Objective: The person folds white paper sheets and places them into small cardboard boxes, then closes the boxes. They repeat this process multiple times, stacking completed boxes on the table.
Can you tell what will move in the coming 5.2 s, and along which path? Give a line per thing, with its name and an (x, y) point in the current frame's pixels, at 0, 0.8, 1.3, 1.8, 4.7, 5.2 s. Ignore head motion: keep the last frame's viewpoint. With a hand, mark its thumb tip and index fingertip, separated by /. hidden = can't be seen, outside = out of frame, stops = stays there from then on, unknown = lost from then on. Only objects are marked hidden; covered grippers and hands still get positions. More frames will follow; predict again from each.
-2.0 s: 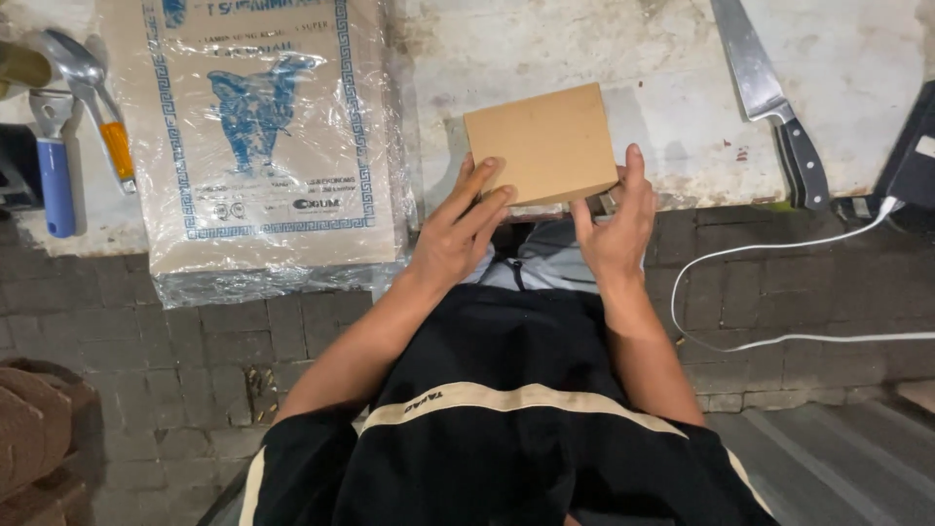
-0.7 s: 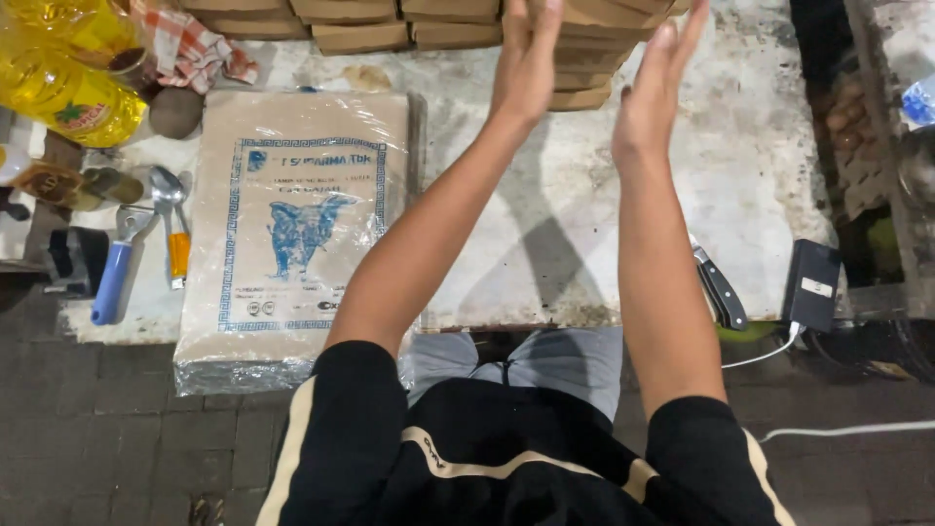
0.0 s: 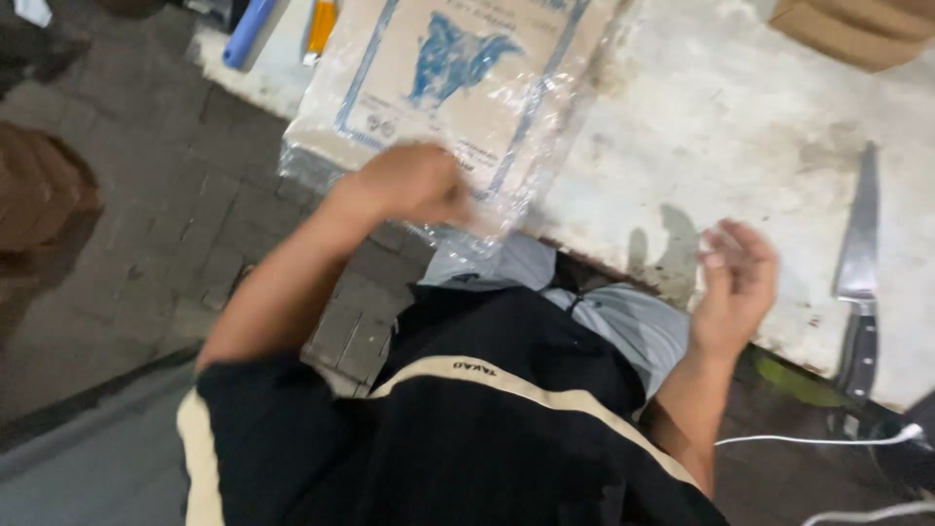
beige paper sheet: hidden hidden hidden (427, 152) (695, 168) (708, 183)
left hand: (472, 212)/(429, 207) (367, 195)/(380, 182) (378, 188)/(388, 169) (383, 196)/(370, 200) unknown
right hand: (715, 254)/(742, 233) (530, 306)/(526, 291) (543, 298)/(540, 283) (539, 304)/(535, 289) (780, 241)/(822, 232) (852, 282)/(878, 271)

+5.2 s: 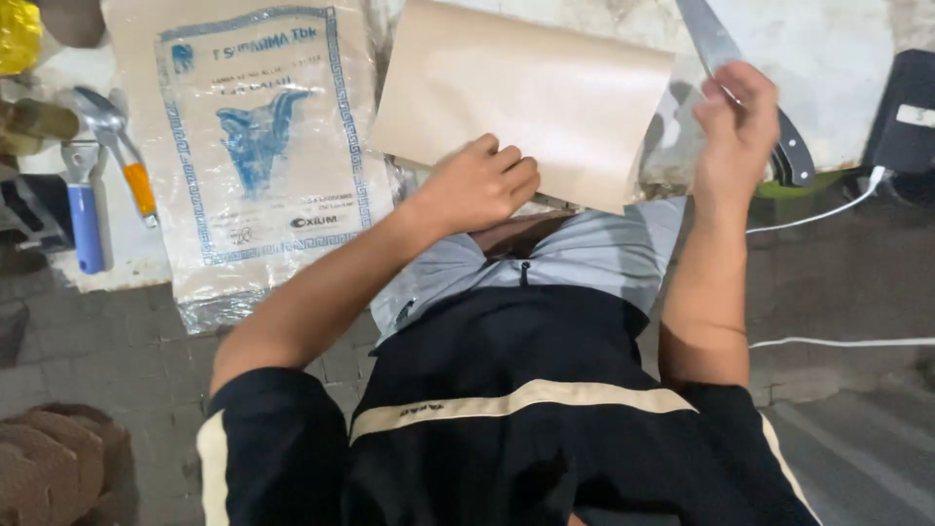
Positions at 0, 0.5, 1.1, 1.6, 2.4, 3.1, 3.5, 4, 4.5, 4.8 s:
beige paper sheet: (523, 105) (537, 105) (541, 119) (543, 122) (543, 106) (540, 109) (540, 103) (531, 110) (526, 101) (525, 104)
left hand: (519, 173)/(530, 171) (540, 175)/(547, 160) (543, 188)/(550, 173) (534, 186)/(540, 182) (541, 188)/(546, 179) (563, 110)/(564, 51) (556, 120)/(539, 33) (550, 118)/(545, 29) (556, 122)/(539, 31) (559, 123)/(541, 31)
right hand: (711, 99)/(724, 74) (643, 191)/(659, 154) (603, 193)/(610, 175) (606, 195)/(611, 192) (561, 184)/(570, 159) (548, 166)/(547, 136) (545, 172)/(547, 140) (514, 78)/(544, 13) (611, 82)/(653, 28) (601, 95)/(652, 36)

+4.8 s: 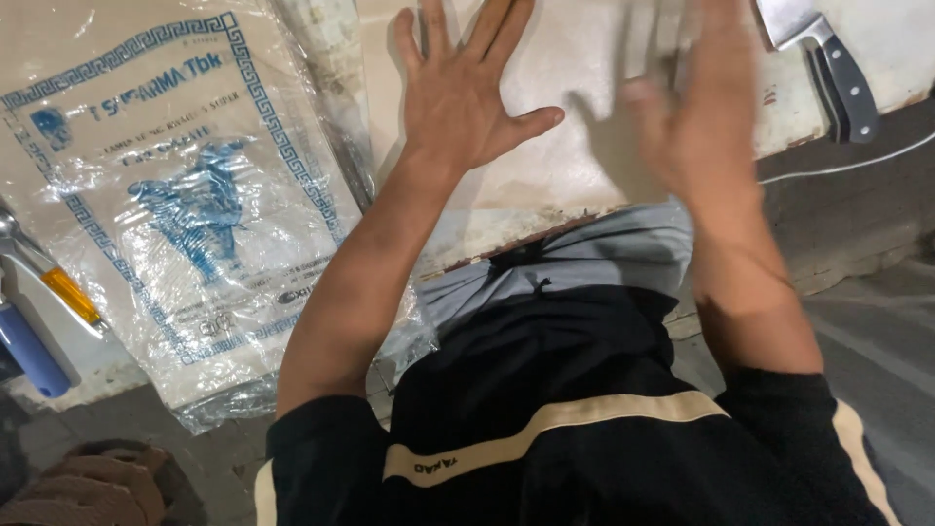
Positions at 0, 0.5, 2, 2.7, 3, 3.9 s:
beige paper sheet: (519, 96) (526, 102) (551, 89) (548, 85) (558, 88) (589, 100)
left hand: (567, 114)/outside (567, 118)/outside (563, 40)/outside (548, 78)/outside (555, 85)/outside (528, 93)/(514, 30)
right hand: (626, 84)/outside (598, 48)/outside (591, 63)/outside (592, 71)/outside (592, 74)/outside (690, 77)/(746, 8)

